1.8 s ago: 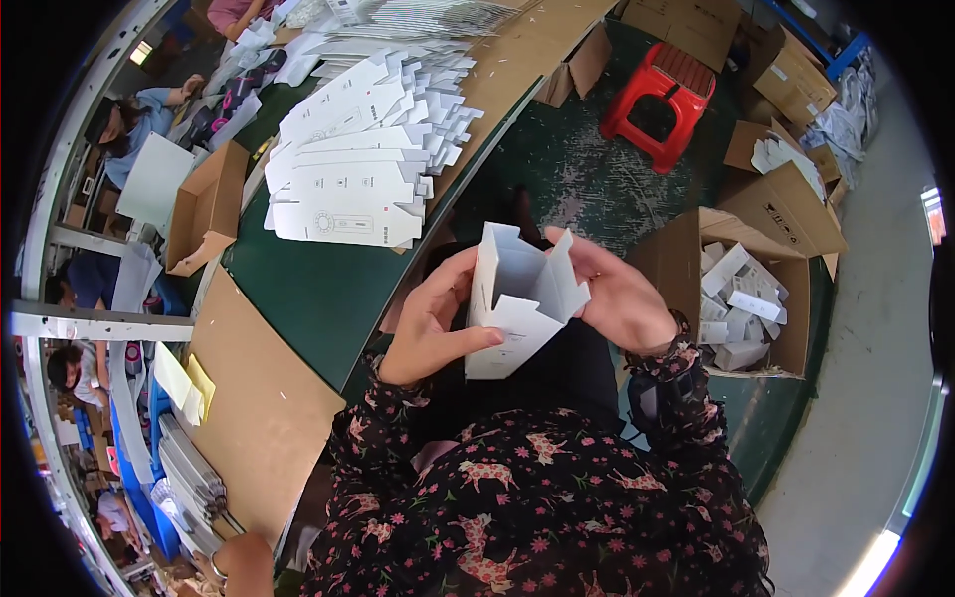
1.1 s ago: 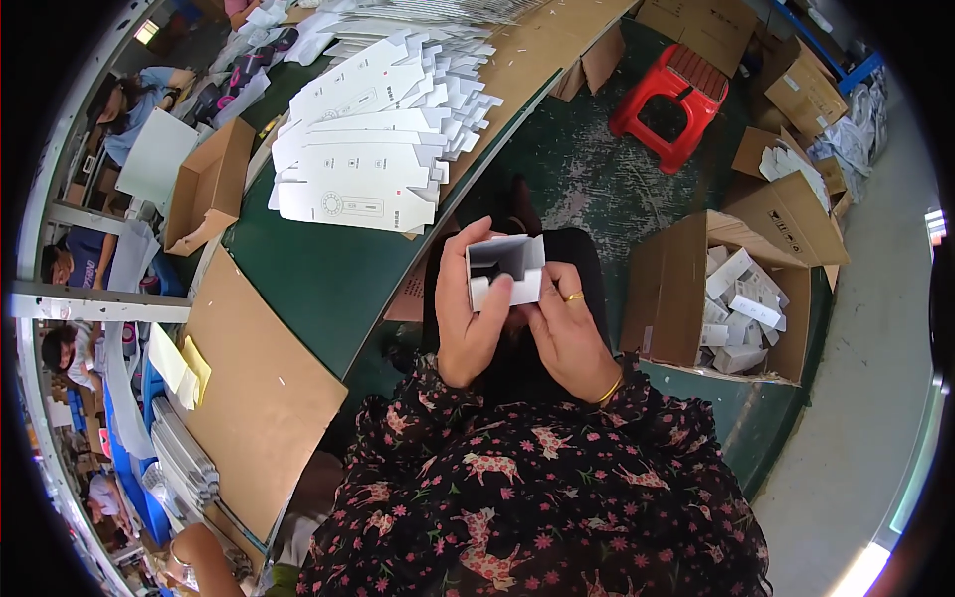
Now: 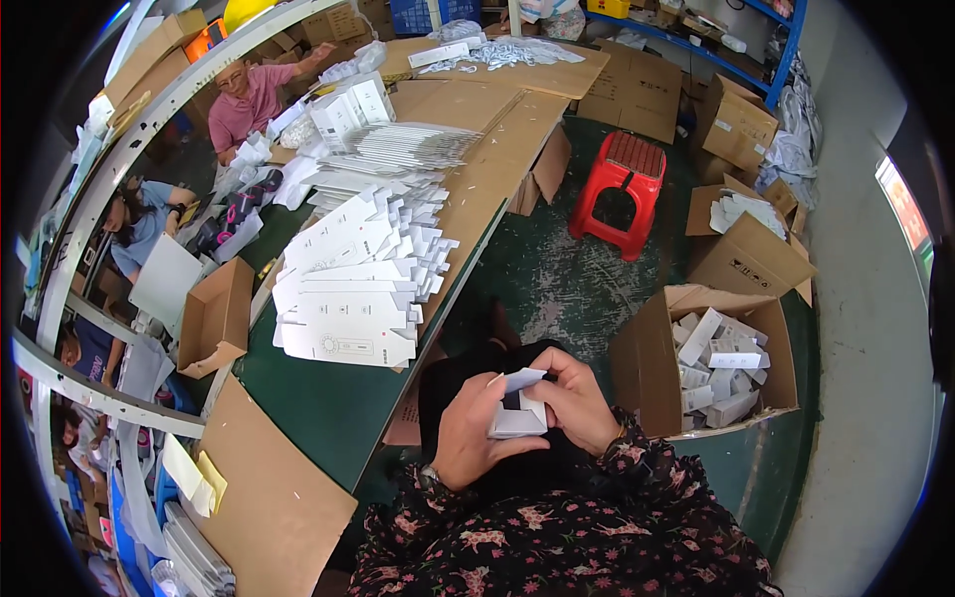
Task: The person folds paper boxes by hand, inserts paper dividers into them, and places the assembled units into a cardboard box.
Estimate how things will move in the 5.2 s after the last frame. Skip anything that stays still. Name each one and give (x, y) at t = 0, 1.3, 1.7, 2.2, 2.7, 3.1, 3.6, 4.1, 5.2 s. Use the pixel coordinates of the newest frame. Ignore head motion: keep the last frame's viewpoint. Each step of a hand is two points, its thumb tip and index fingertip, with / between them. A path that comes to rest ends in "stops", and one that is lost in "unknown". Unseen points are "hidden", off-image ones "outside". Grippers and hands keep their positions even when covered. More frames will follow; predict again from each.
white paper box: (516, 406) (513, 427) (547, 373) hidden hidden hidden hidden hidden hidden
white paper box: (346, 334) (346, 334) (346, 334) (346, 334) (347, 322) (347, 327) (352, 359) (393, 393) (362, 372)
left hand: (540, 446)/(511, 371) (541, 456)/(521, 388) (534, 419)/(512, 347) (390, 368)/(373, 332) (378, 340)/(367, 263) (363, 342)/(352, 285) (337, 398)/(339, 383) (401, 449)/(405, 426) (402, 405)/(376, 330)
right hand: (529, 387)/(529, 381) (528, 431)/(530, 401) (585, 385)/(592, 359) (632, 369)/(629, 357) (536, 393)/(529, 382) (536, 397)/(528, 389) (506, 383)/(492, 382) (449, 393)/(441, 360) (459, 362)/(454, 352)

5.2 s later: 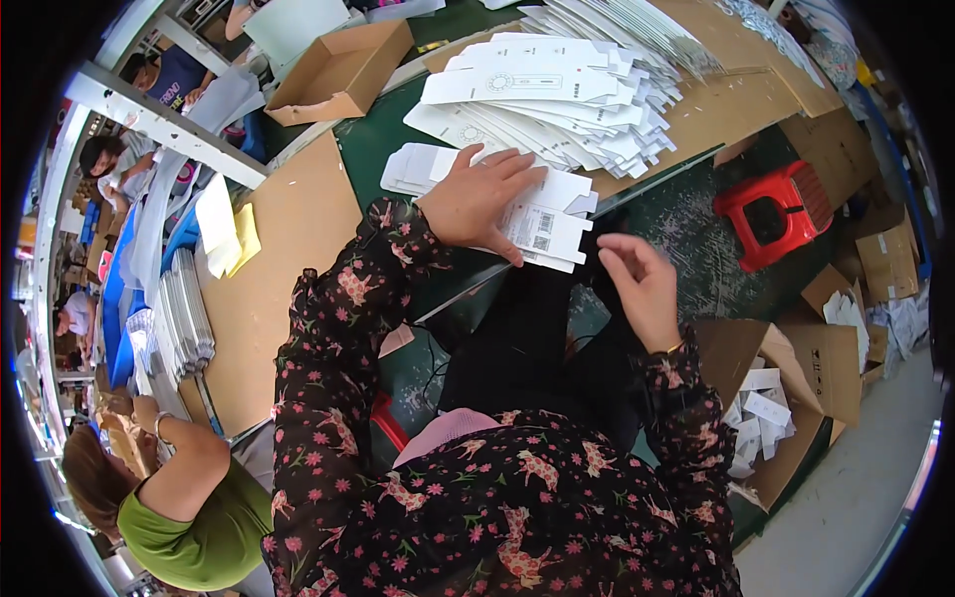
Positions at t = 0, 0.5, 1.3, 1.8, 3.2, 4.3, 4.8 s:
white paper box: (500, 201) (575, 253) (669, 328) (654, 315) (657, 359) (640, 372) (642, 376)
left hand: (516, 259)/(540, 168) (591, 329)/(633, 222) (671, 378)/(671, 304) (637, 352)/(641, 284) (650, 400)/(683, 336) (634, 406)/(675, 346) (639, 408)/(683, 333)
right hand: (604, 256)/(603, 242) (671, 279)/(679, 235) (718, 348)/(720, 305) (627, 354)/(656, 309) (680, 348)/(683, 337) (650, 381)/(668, 361) (660, 378)/(674, 358)

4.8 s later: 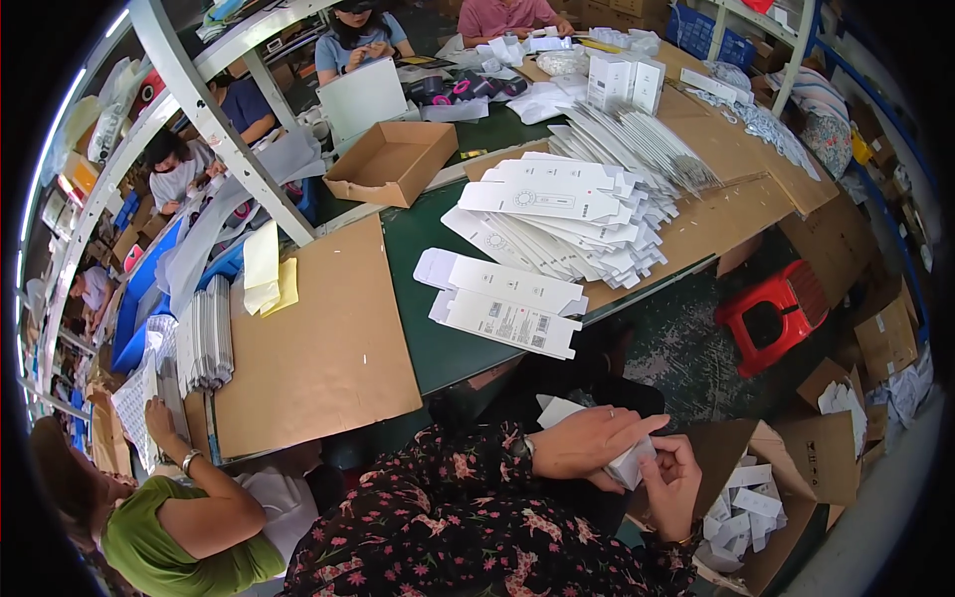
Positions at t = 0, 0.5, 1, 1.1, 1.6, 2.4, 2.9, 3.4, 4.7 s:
white paper box: (619, 452) (711, 420) hidden hidden hidden hidden hidden hidden hidden
white paper box: (504, 304) (504, 304) (504, 304) (504, 304) (497, 298) (551, 370) (580, 427) (627, 406) (603, 407)
left hand: (617, 484)/(660, 415) (629, 438)/(663, 385) (571, 379)/(592, 344) (544, 357)/(560, 316) (532, 354)/(541, 316) (568, 431)/(577, 317) (592, 476)/(623, 394) (614, 446)/(614, 380) (593, 397)/(612, 377)
right hand: (638, 457)/(652, 440) (703, 471)/(705, 464) (661, 450)/(655, 441) (648, 438)/(643, 430) (595, 385)/(588, 381) (628, 429)/(634, 422) (647, 441)/(651, 410) (638, 432)/(655, 398) (634, 421)/(628, 406)

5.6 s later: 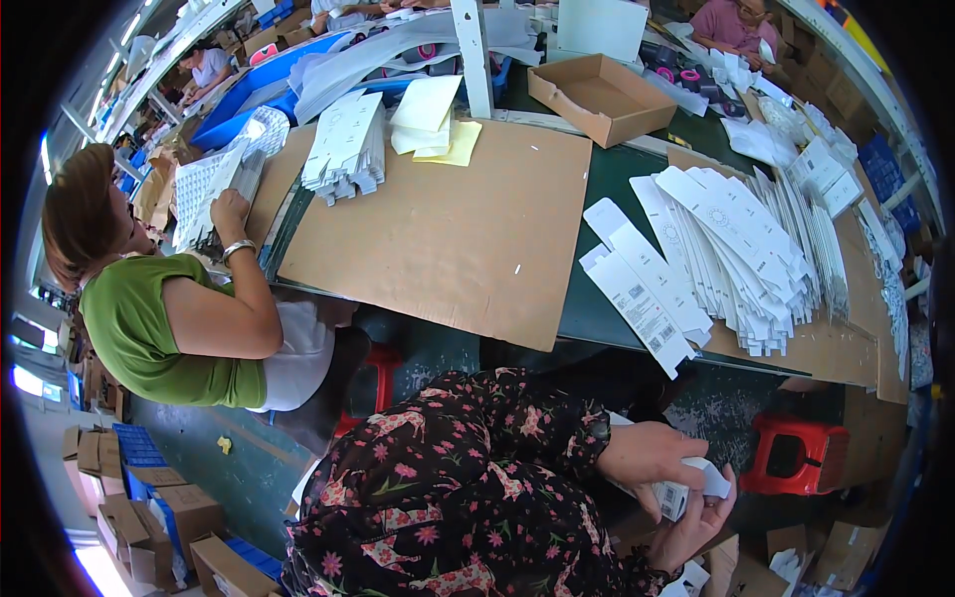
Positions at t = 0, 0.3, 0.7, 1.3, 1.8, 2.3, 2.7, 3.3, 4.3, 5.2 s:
white paper box: (683, 485) (671, 485) (655, 490) (640, 478) (710, 539) outside stops
white paper box: (645, 290) (645, 290) (645, 290) (645, 290) (645, 290) (651, 305) (643, 389) (685, 495) (664, 431) (676, 468)
left hand: (650, 516)/(692, 483) (648, 507)/(693, 468) (619, 518)/(689, 483) (625, 513)/(687, 466) (664, 415)/(696, 382) (649, 374)/(670, 358) (629, 469)/(678, 447) (642, 521)/(712, 473) (670, 420)/(698, 410) (638, 499)/(696, 461)
right hand: (705, 484)/(718, 469) (700, 492)/(712, 477) (666, 501)/(680, 494) (662, 491)/(679, 481) (696, 584)/(696, 571) (676, 469)/(671, 453) (680, 440)/(690, 418) (691, 515)/(722, 488) (646, 465)/(694, 443) (691, 473)/(702, 460)

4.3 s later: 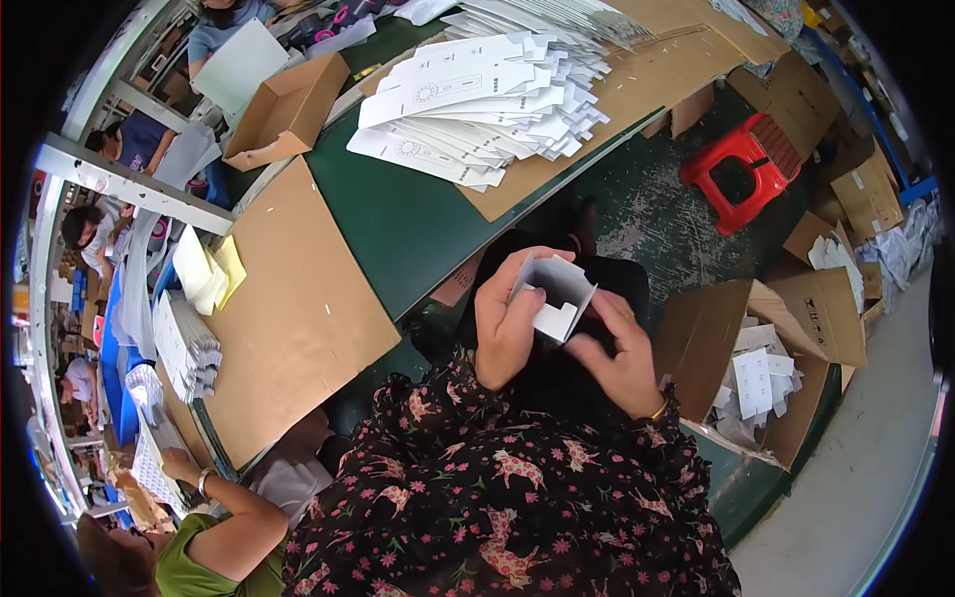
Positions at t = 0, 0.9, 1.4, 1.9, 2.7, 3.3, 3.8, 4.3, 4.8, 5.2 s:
white paper box: (552, 298) (591, 320) (579, 339) (581, 339) hidden hidden hidden hidden hidden hidden
left hand: (539, 291)/(557, 256) (593, 370)/(602, 297) (587, 383)/(599, 287) (590, 376)/(610, 294) (537, 325)/(540, 284) (200, 329)/(188, 346) (208, 337)/(198, 341) (392, 284)/(382, 285) (451, 271)/(433, 272) (426, 261)/(410, 242)
right hand: (575, 335)/(596, 278) (613, 309)/(611, 289) (598, 343)/(603, 317) (597, 339)/(610, 316) (635, 339)/(627, 329) (599, 325)/(594, 317) stops

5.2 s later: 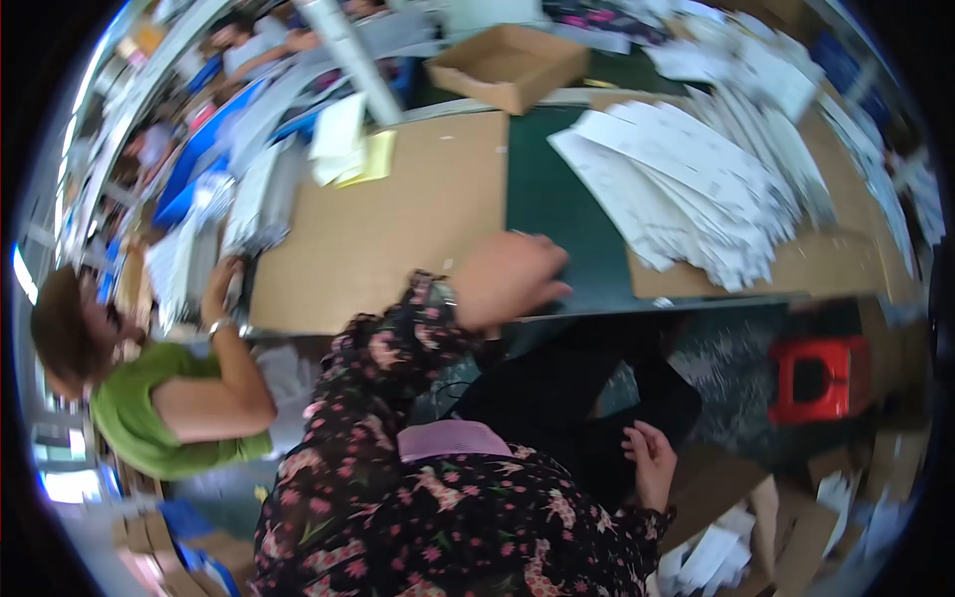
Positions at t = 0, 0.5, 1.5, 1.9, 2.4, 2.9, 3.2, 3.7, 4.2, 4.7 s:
white paper box: (686, 161) (683, 156) (666, 392) (657, 438) (655, 396) (646, 420) (683, 387) (675, 413) (655, 398) (666, 421)
left hand: (561, 287)/(557, 262) (671, 172)/(676, 163) (667, 428)/(704, 364) (633, 493)/(703, 420) (626, 441)/(694, 361) (615, 448)/(689, 406) (656, 433)/(691, 371) (671, 429)/(698, 379) (656, 382)/(687, 377) (667, 441)/(700, 403)
right hand: (638, 433)/(640, 422) (637, 446)/(638, 436) (731, 441)/(739, 423) (708, 484)/(712, 465) (693, 442)/(697, 409) (682, 439)/(696, 411) (695, 437)/(718, 405) (644, 425)/(693, 402) (648, 431)/(687, 402) (679, 429)/(683, 422)

